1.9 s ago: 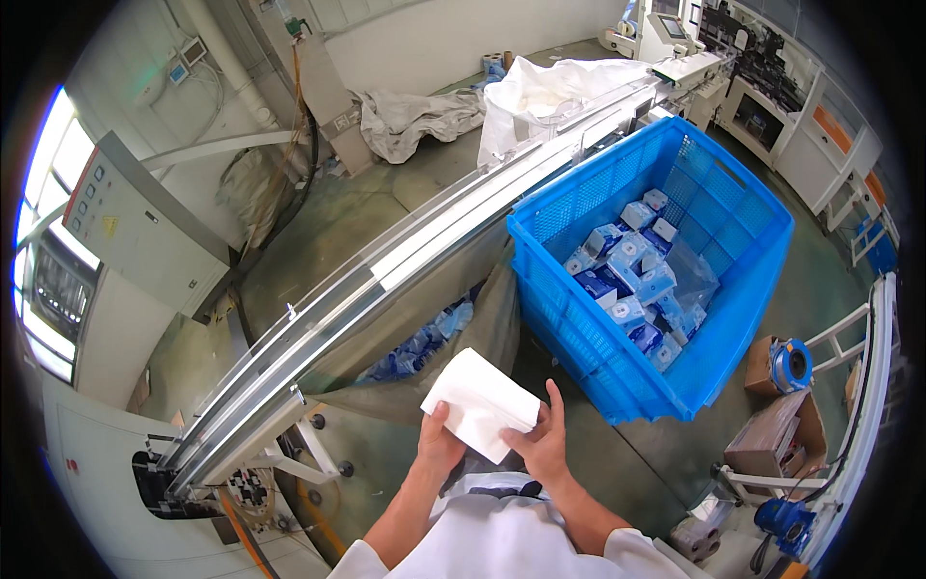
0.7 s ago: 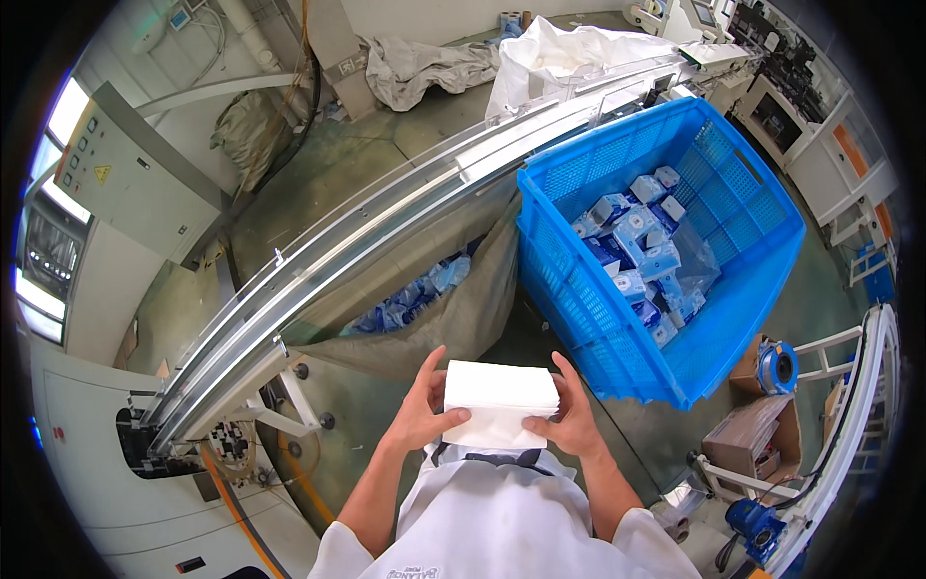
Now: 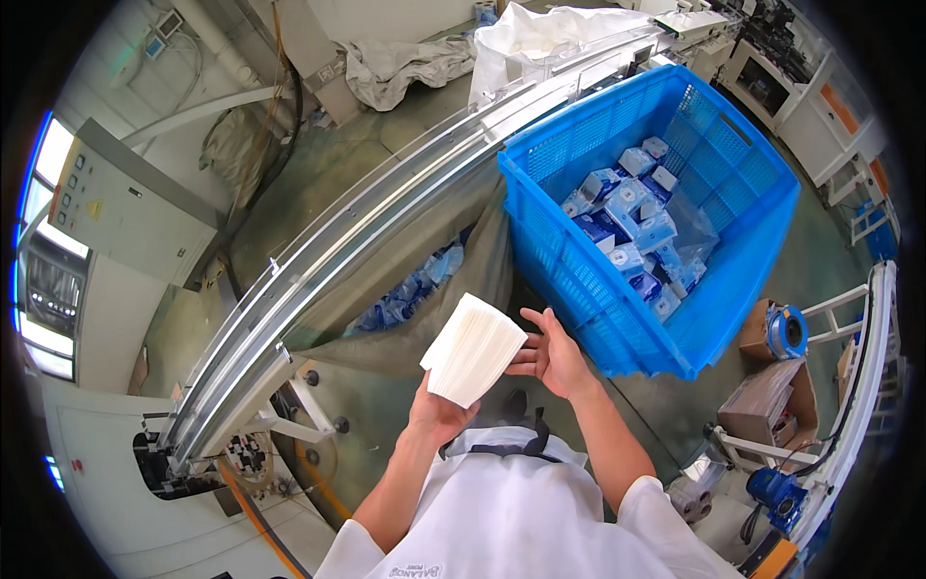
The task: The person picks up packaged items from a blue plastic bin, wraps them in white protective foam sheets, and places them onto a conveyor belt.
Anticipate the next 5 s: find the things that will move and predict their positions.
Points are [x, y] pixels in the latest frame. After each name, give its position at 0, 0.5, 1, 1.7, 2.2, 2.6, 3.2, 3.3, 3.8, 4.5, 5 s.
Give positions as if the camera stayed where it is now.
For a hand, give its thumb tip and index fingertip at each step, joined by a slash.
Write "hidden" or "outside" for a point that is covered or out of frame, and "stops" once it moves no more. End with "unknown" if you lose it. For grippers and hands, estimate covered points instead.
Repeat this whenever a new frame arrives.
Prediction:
white tissue stack: [473, 350] [473, 331] [482, 364] [502, 339] [514, 370] [491, 388] [399, 360] [387, 351] [375, 339] [278, 345] [297, 323]
left hand: [437, 361]/[462, 359] [457, 359]/[441, 341] [457, 357]/[435, 310] [433, 342]/[429, 319] [415, 359]/[427, 339] [416, 345]/[436, 333] [373, 374]/[381, 331] [368, 360]/[370, 325] [347, 340]/[356, 301] [253, 331]/[286, 271] [265, 332]/[275, 296]
right hand: [549, 311]/[521, 314] [493, 359]/[522, 318] [506, 378]/[516, 309] [532, 358]/[562, 308] [549, 407]/[575, 316] [525, 407]/[544, 319] [426, 367]/[450, 309] [409, 358]/[433, 308] [400, 352]/[421, 309] [434, 318]/[453, 300] [339, 279]/[327, 282]

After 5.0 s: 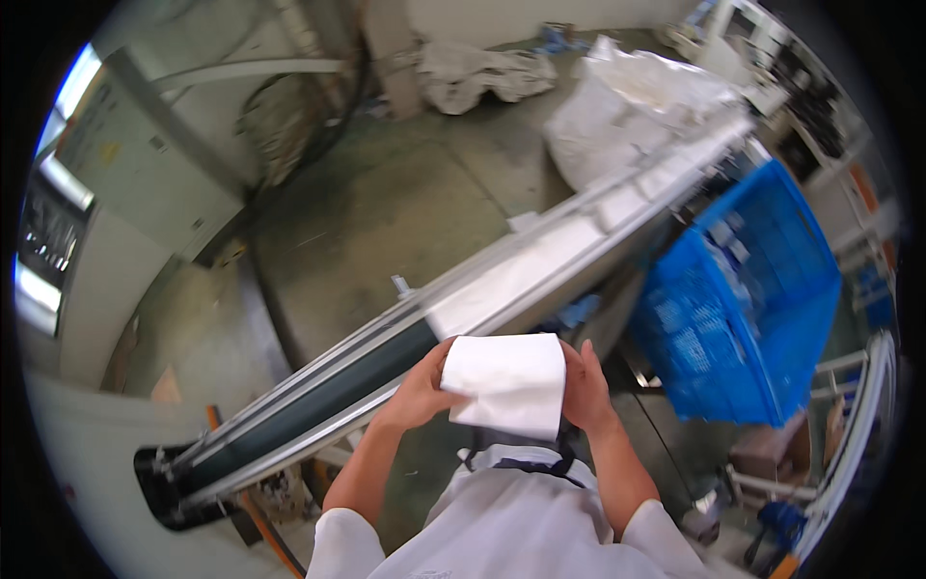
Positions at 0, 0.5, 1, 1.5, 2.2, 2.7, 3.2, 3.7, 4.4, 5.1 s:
white tissue stack: [503, 384] [405, 342] [540, 260] hidden hidden hidden hidden hidden hidden hidden
loose white tissue sheet: hidden hidden hidden hidden hidden [679, 145] [749, 179] [720, 197] [859, 255] hidden
left hand: [468, 398]/[463, 344] [381, 356]/[383, 353] [545, 332]/[544, 321] [614, 221]/[609, 211] [655, 196]/[650, 195] [669, 144]/[666, 145] [730, 165]/[734, 168] [702, 180]/[712, 185] [844, 250]/[849, 227] unknown
right hand: [580, 339]/[539, 335] [538, 346]/[518, 344] [684, 361]/[672, 349] [790, 293]/[772, 287] [780, 260]/[769, 259] [785, 266]/[776, 265] [766, 187]/[760, 174] [734, 215]/[730, 182] [782, 264]/[756, 257] [693, 362]/[681, 352]

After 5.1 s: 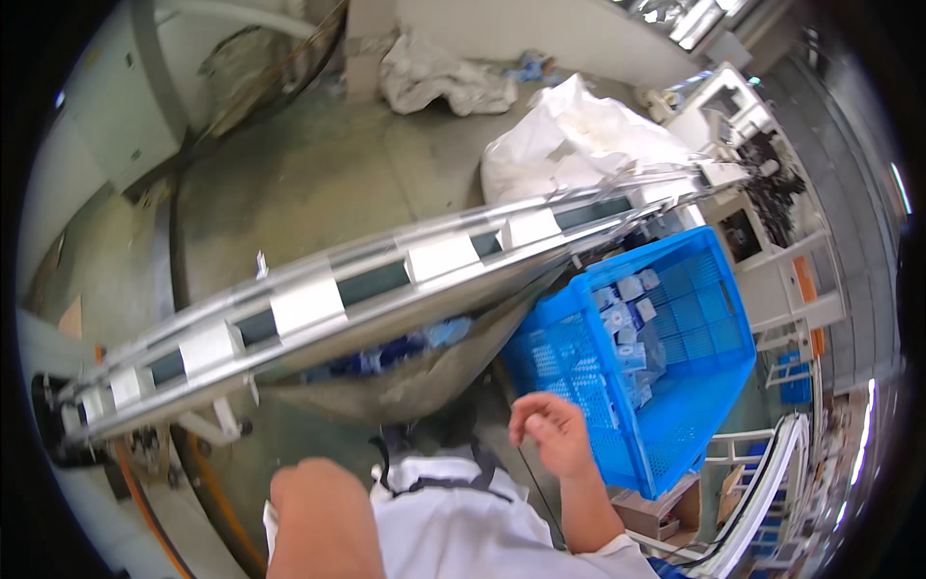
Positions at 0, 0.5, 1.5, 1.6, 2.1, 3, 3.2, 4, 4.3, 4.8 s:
blue plastic tissue pack wrapper: hidden hidden hidden hidden [597, 339] [516, 340] [465, 400] [484, 483] [452, 488] [372, 362]
white tissue stack: hidden hidden hidden hidden hidden hidden hidden [529, 512] [525, 509] [512, 418]
right hand: [530, 420]/[518, 406] [495, 407]/[486, 389] [687, 139]/[696, 139] [700, 175]/[701, 172] [605, 359]/[615, 345] [644, 355]/[643, 336] [512, 367]/[490, 360] [478, 465]/[471, 458] [562, 467]/[520, 448] [534, 439]/[566, 387]

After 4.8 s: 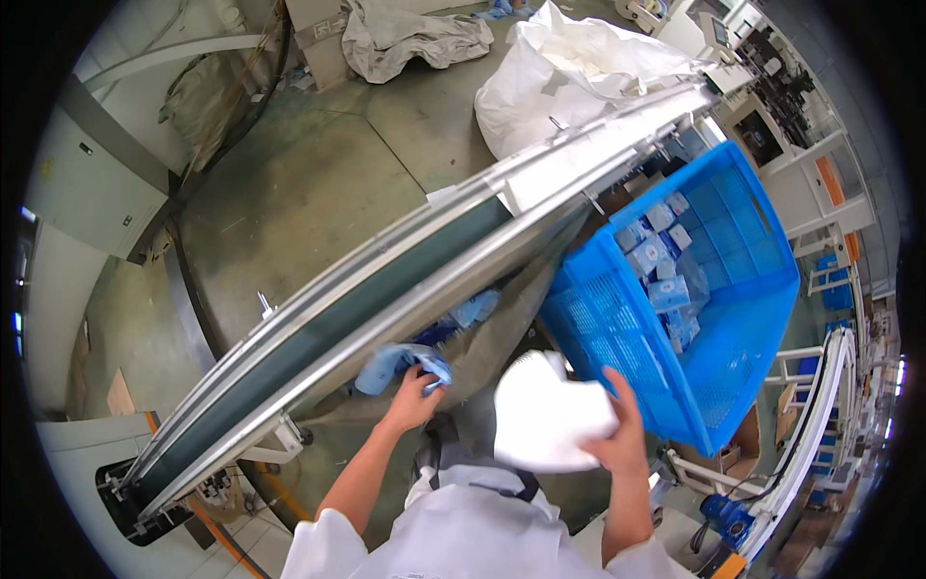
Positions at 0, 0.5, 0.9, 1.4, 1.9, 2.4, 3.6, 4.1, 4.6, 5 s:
white tissue stack: [550, 414] [543, 425] [502, 402] [520, 349] [515, 309] [610, 289] [422, 457] [396, 428] [321, 424] [303, 420]
left hand: [446, 389]/[441, 378] [444, 351]/[433, 344] [460, 346]/[472, 347] [484, 371]/[480, 314] [508, 253]/[505, 230] [577, 319]/[552, 244] [335, 397]/[349, 374] [361, 458]/[357, 388] [298, 432]/[293, 382] [275, 439]/[273, 399]
right hand: [575, 435]/[605, 368] [567, 421]/[590, 380] [537, 415]/[566, 326] [549, 369]/[574, 308] [699, 263]/[678, 233] [668, 228]/[643, 218] [454, 489]/[503, 381] [421, 454]/[451, 370] [474, 402]/[479, 359] [357, 366]/[328, 362]

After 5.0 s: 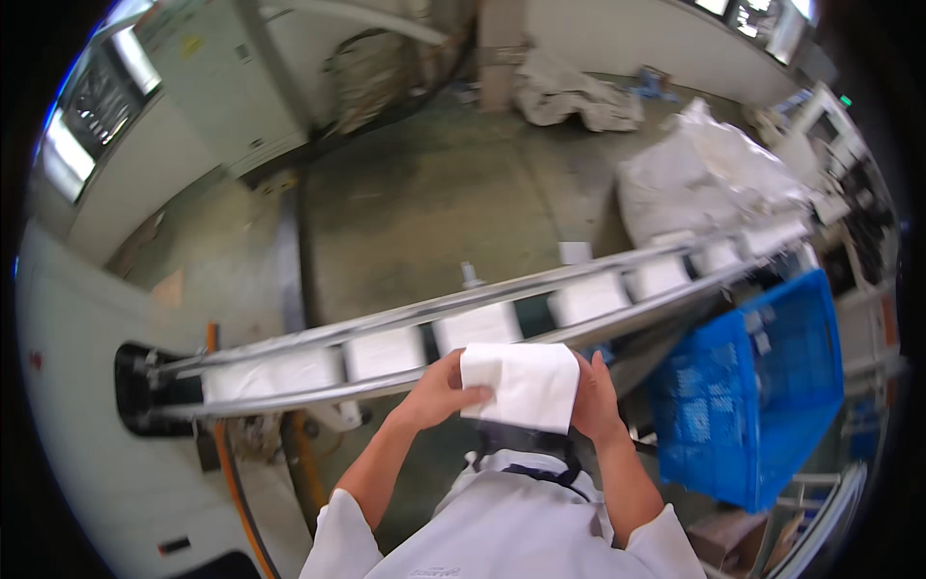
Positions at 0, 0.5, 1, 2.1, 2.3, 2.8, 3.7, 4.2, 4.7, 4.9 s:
white tissue stack: [518, 385] [350, 364] [377, 342] hidden hidden hidden hidden hidden hidden hidden
blue plastic tissue pack wrapper: hidden hidden hidden [789, 355] [800, 369] [771, 394] [681, 488] [621, 517] [625, 500] [602, 479]
white tissue stack: hidden hidden hidden hidden hidden hidden [669, 503] [609, 541] [610, 528] [628, 526]
left hand: [489, 394]/[488, 359] [326, 370]/[333, 357] [339, 352]/[339, 347] [781, 341]/[766, 344] [799, 343]/[787, 364] [767, 389]/[760, 364] [653, 489]/[670, 464] [596, 531]/[592, 516] [602, 522]/[602, 512] [609, 518]/[609, 505]
right hand: [597, 350]/[555, 343] [400, 332]/[391, 341] [538, 347]/[525, 339] [786, 374]/[794, 354] [799, 395]/[804, 383] [785, 404]/[789, 398] [718, 503]/[697, 472] [658, 516]/[645, 516] [637, 490]/[638, 480] [595, 467]/[589, 461]

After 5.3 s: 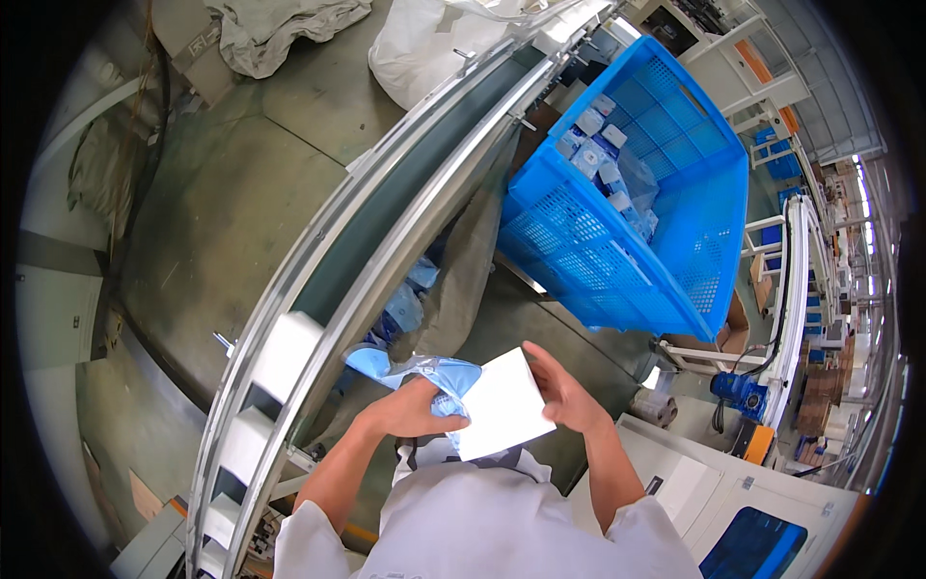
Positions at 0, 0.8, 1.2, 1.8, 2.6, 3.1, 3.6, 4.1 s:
white tissue stack: [501, 404] [544, 422] [593, 416] [638, 393] [484, 438] [409, 395] [371, 427] [330, 382]
left hand: [463, 426]/[473, 388] [409, 269]/[398, 266] [395, 289]/[391, 288] [621, 438]/[588, 390] [449, 461]/[419, 406] [380, 435]/[357, 368] [347, 462]/[326, 395] [349, 441]/[318, 386]
right hand: [536, 403]/[527, 347] [559, 438]/[572, 403] [620, 426]/[636, 382] [614, 449]/[656, 425] [523, 449]/[549, 368] [440, 494]/[429, 470] [413, 445]/[420, 351] [365, 429]/[370, 388]

